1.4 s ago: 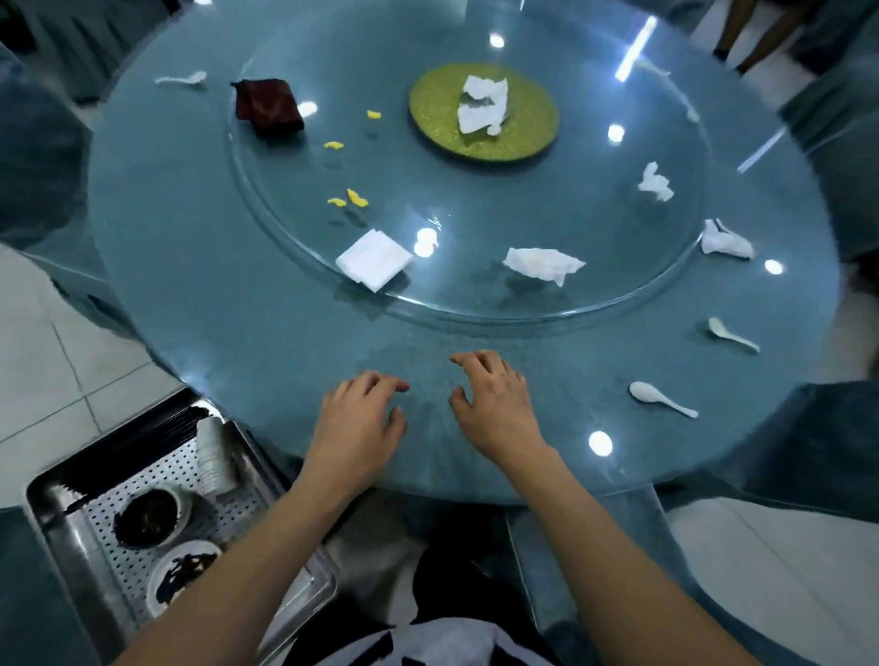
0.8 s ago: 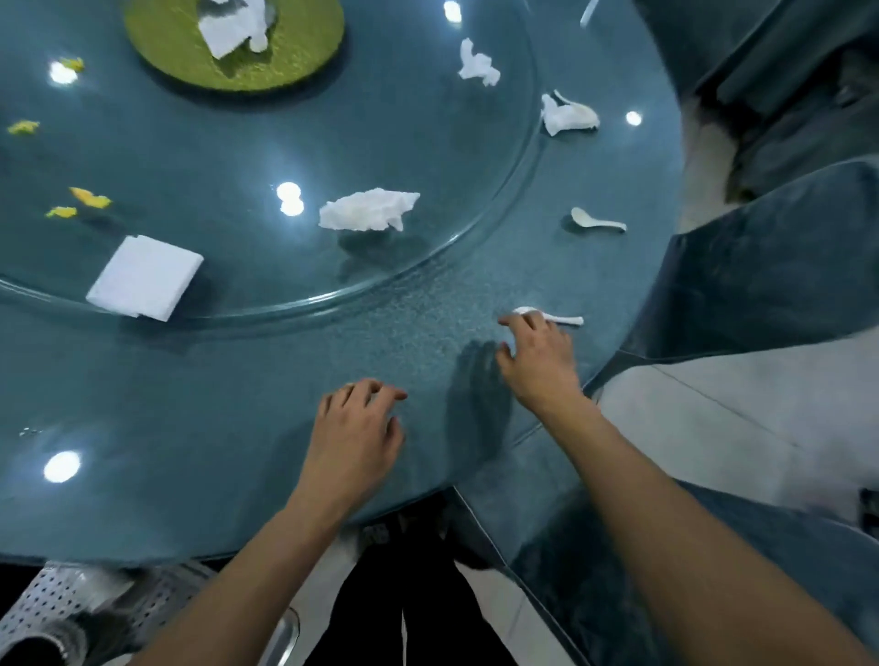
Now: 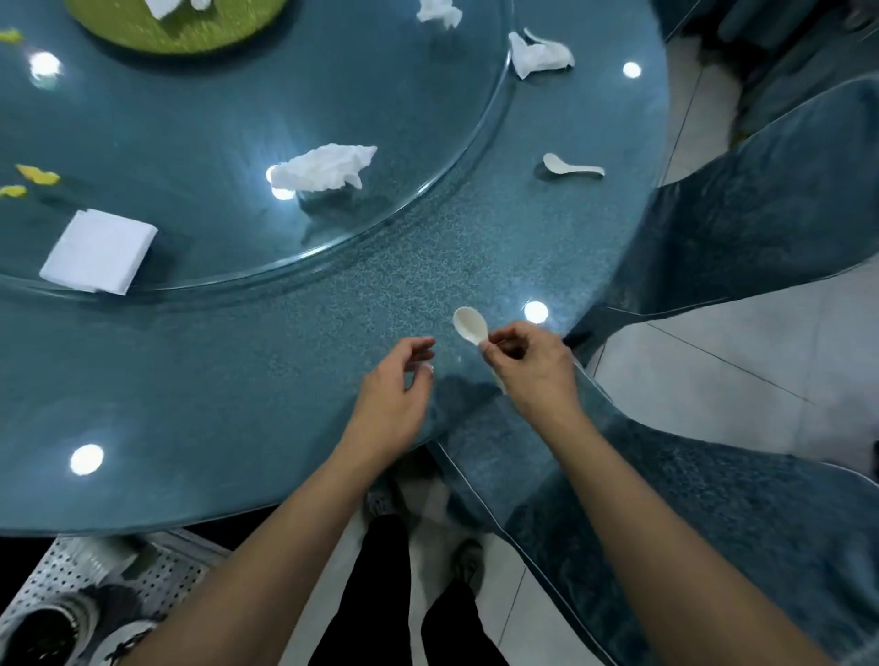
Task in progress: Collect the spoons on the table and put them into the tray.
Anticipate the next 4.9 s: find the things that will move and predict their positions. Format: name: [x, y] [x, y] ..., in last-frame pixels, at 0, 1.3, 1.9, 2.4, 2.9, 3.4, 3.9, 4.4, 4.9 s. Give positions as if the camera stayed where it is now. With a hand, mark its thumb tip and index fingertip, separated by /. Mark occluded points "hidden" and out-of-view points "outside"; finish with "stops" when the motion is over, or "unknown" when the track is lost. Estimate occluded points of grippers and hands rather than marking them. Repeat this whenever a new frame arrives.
white ceramic spoon: [477, 334] [839, 535] [742, 329] [694, 248] [688, 230] [671, 180] hidden hidden hidden
white ceramic spoon: [570, 167] [570, 167] [570, 167] [570, 167] [565, 169] [662, 154] [653, 140] [660, 126] [678, 109]
white ceramic spoon: [552, 47] [552, 47] [552, 47] [552, 47] [552, 47] [552, 47] [552, 47] [550, 43] [606, 33]
left hand: [424, 364]/[436, 346] [803, 500]/[820, 490] [700, 304]/[724, 300] [664, 241]/[670, 231] [659, 231]/[659, 217] [641, 181]/[643, 172] [643, 124]/[649, 111] [650, 114]/[648, 106] [669, 96]/[666, 89]
right hand: [480, 345]/[487, 345] outside [759, 266]/[735, 253] [663, 173]/[650, 172] [604, 165]/[599, 170] [707, 149]/[712, 148] [680, 81]/[686, 81] [562, 41]/[544, 45] [619, 29]/[607, 31]

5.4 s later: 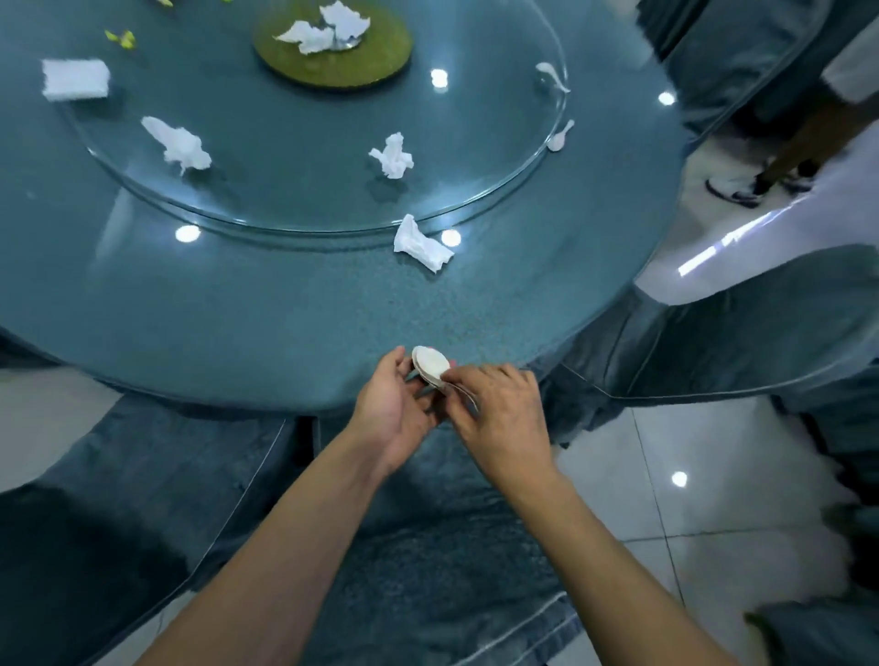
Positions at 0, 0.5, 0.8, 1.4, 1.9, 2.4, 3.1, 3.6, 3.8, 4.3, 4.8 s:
white ceramic spoon: [437, 371] [555, 392] [675, 409] [846, 360] outside outside [832, 93] [770, 71] [750, 83] [684, 111] [660, 126]
left hand: [405, 352]/[435, 353] [539, 372]/[566, 379] [671, 392]/[700, 401] [847, 325]/[854, 335] outside outside [829, 73]/[822, 74] [767, 57]/[757, 56] [748, 71]/[734, 70] [679, 104]/[665, 102] [654, 125]/[640, 124]
right hand: [452, 392]/[450, 381] [564, 434]/[561, 398] [738, 434]/[721, 391] outside outside outside [840, 62]/[820, 55] [753, 55]/[738, 53] [721, 63]/[703, 66] [628, 110]/[605, 117] [589, 131]/[576, 136]

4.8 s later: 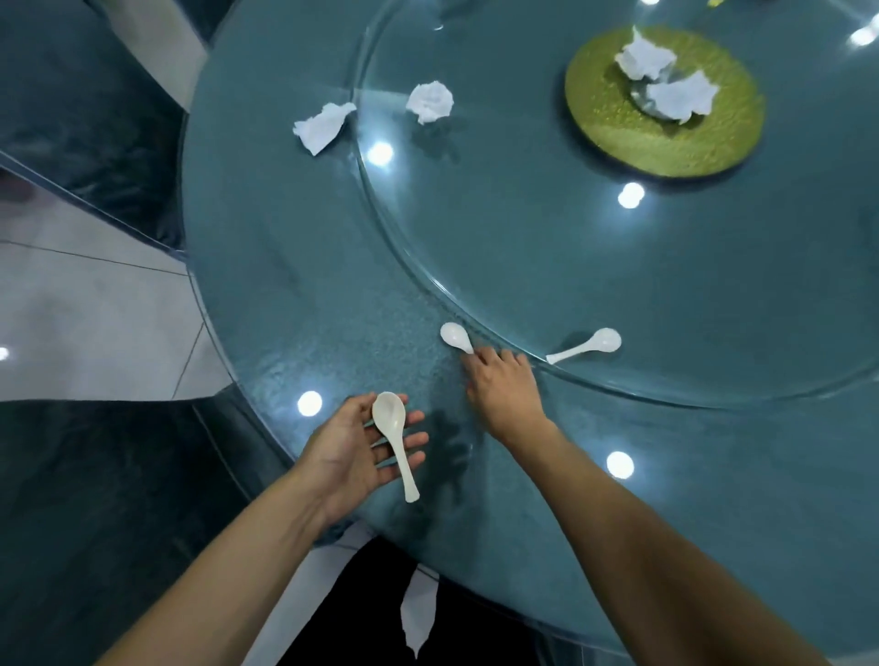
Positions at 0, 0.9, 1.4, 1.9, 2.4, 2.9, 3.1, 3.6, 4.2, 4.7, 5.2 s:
white ceramic spoon: [396, 439] [497, 406] hidden hidden hidden hidden hidden hidden hidden hidden hidden
white ceramic spoon: [463, 343] [496, 377] [491, 391] [467, 410] hidden hidden hidden hidden hidden hidden hidden
white ceramic spoon: [588, 345] [588, 345] [584, 347] [599, 353] [548, 480] outside outside outside outside outside outside
left hand: [377, 401]/[410, 407] [472, 356]/[494, 353] [480, 358]/[505, 361] [455, 374]/[479, 377] [539, 434]/[563, 453] outside outside outside outside outside outside
right hand: [473, 384]/[472, 365] [518, 385]/[523, 401] [595, 332]/[604, 353] [600, 374]/[599, 383] [568, 497]/[561, 498] outside outside outside outside outside outside

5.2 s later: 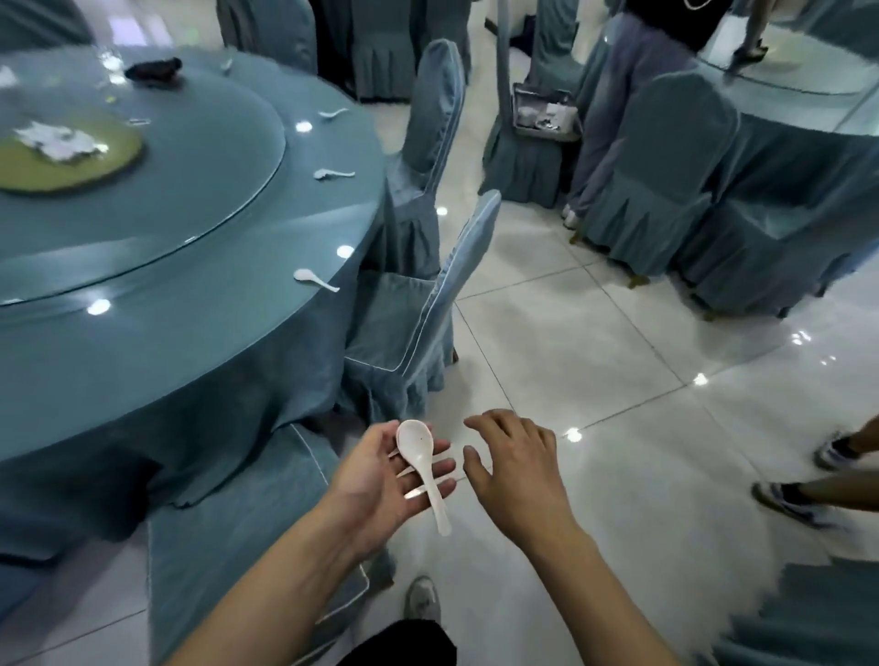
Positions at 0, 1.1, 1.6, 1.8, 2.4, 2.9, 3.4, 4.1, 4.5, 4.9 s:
white ceramic spoon: [422, 468] [338, 299] [288, 280] [289, 274] [324, 237] hidden hidden hidden hidden hidden
white ceramic spoon: [313, 279] [313, 279] [308, 275] [310, 272] [321, 207] [412, 177] [437, 170] [392, 159] stops
left hand: [402, 429]/[430, 436] [305, 289]/[324, 283] [260, 271]/[278, 268] [262, 265]/[280, 262] [301, 226]/[316, 228] [398, 170]/[408, 173] [421, 155]/[428, 157] [375, 152]/[378, 149] [377, 157]/[376, 155] [382, 153]/[381, 152]
right hand: [471, 448]/[469, 424] [347, 263]/[345, 261] [313, 276]/[318, 270] [320, 268]/[322, 266] [333, 207]/[337, 213] [424, 165]/[423, 170] [445, 141]/[439, 143] [377, 153]/[369, 153] [340, 170]/[336, 166] [347, 163]/[347, 167]

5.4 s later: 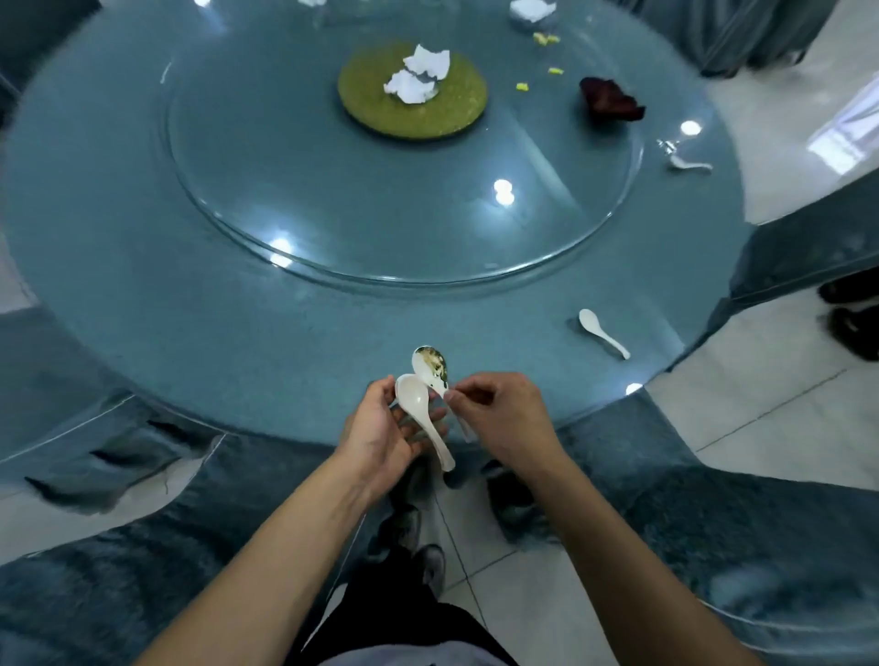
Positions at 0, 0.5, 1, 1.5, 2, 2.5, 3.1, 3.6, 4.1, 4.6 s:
white spoon with food residue: [437, 376] [503, 383] [551, 389] [559, 398] [670, 433] hidden hidden hidden hidden hidden
white ceramic spoon: [600, 332] [600, 332] [596, 329] [610, 339] [679, 400] [799, 462] outside outside outside outside
left hand: [395, 382]/[422, 387] [487, 345]/[511, 351] [536, 352]/[557, 357] [546, 361]/[567, 367] [654, 377]/[675, 391] [803, 423]/[828, 443] outside outside outside outside
right hand: [449, 395]/[447, 406] [553, 361]/[557, 368] [614, 346]/[616, 340] [623, 359]/[626, 358] [715, 428]/[720, 434] outside outside outside outside outside

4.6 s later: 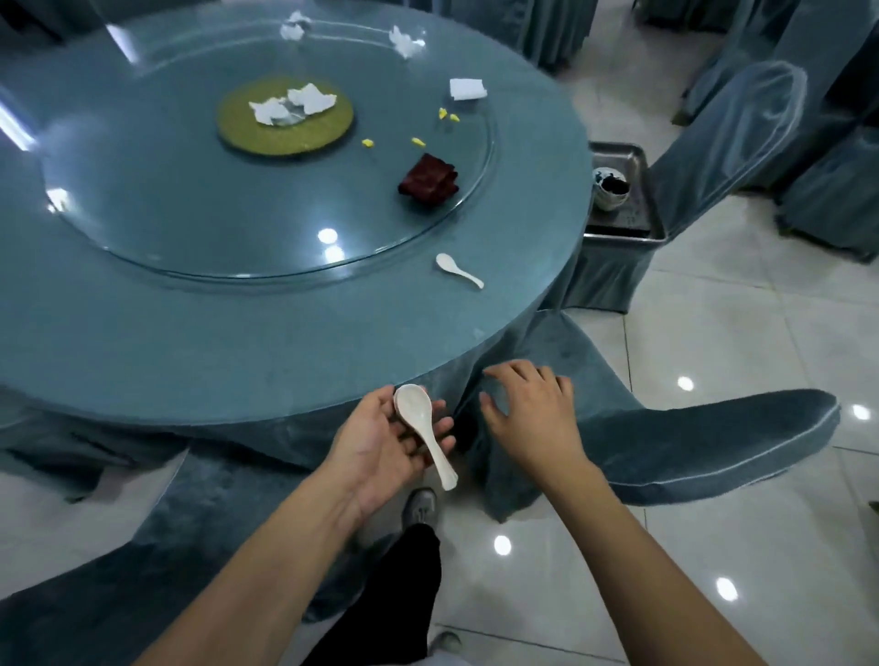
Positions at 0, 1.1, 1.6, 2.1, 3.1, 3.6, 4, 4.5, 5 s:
white ceramic spoon: [423, 430] [415, 305] [475, 291] hidden hidden hidden hidden hidden hidden
white ceramic spoon: [456, 269] [454, 267] [495, 253] [600, 298] [858, 315] [849, 237] [820, 186] [739, 144] [676, 137]
left hand: [399, 392]/[428, 395] [387, 281]/[413, 284] [462, 268]/[477, 274] [589, 283]/[603, 291] [853, 292]/[867, 305] [845, 215]/[853, 230] [823, 167]/[812, 177] [734, 138]/[733, 136] [665, 137]/[664, 136]
right hand: [485, 390]/[487, 369] [475, 275]/[475, 271] [508, 277]/[512, 276] [614, 308]/[622, 317] outside outside [870, 171]/[857, 163] [773, 128]/[760, 131] [696, 134]/[696, 131]

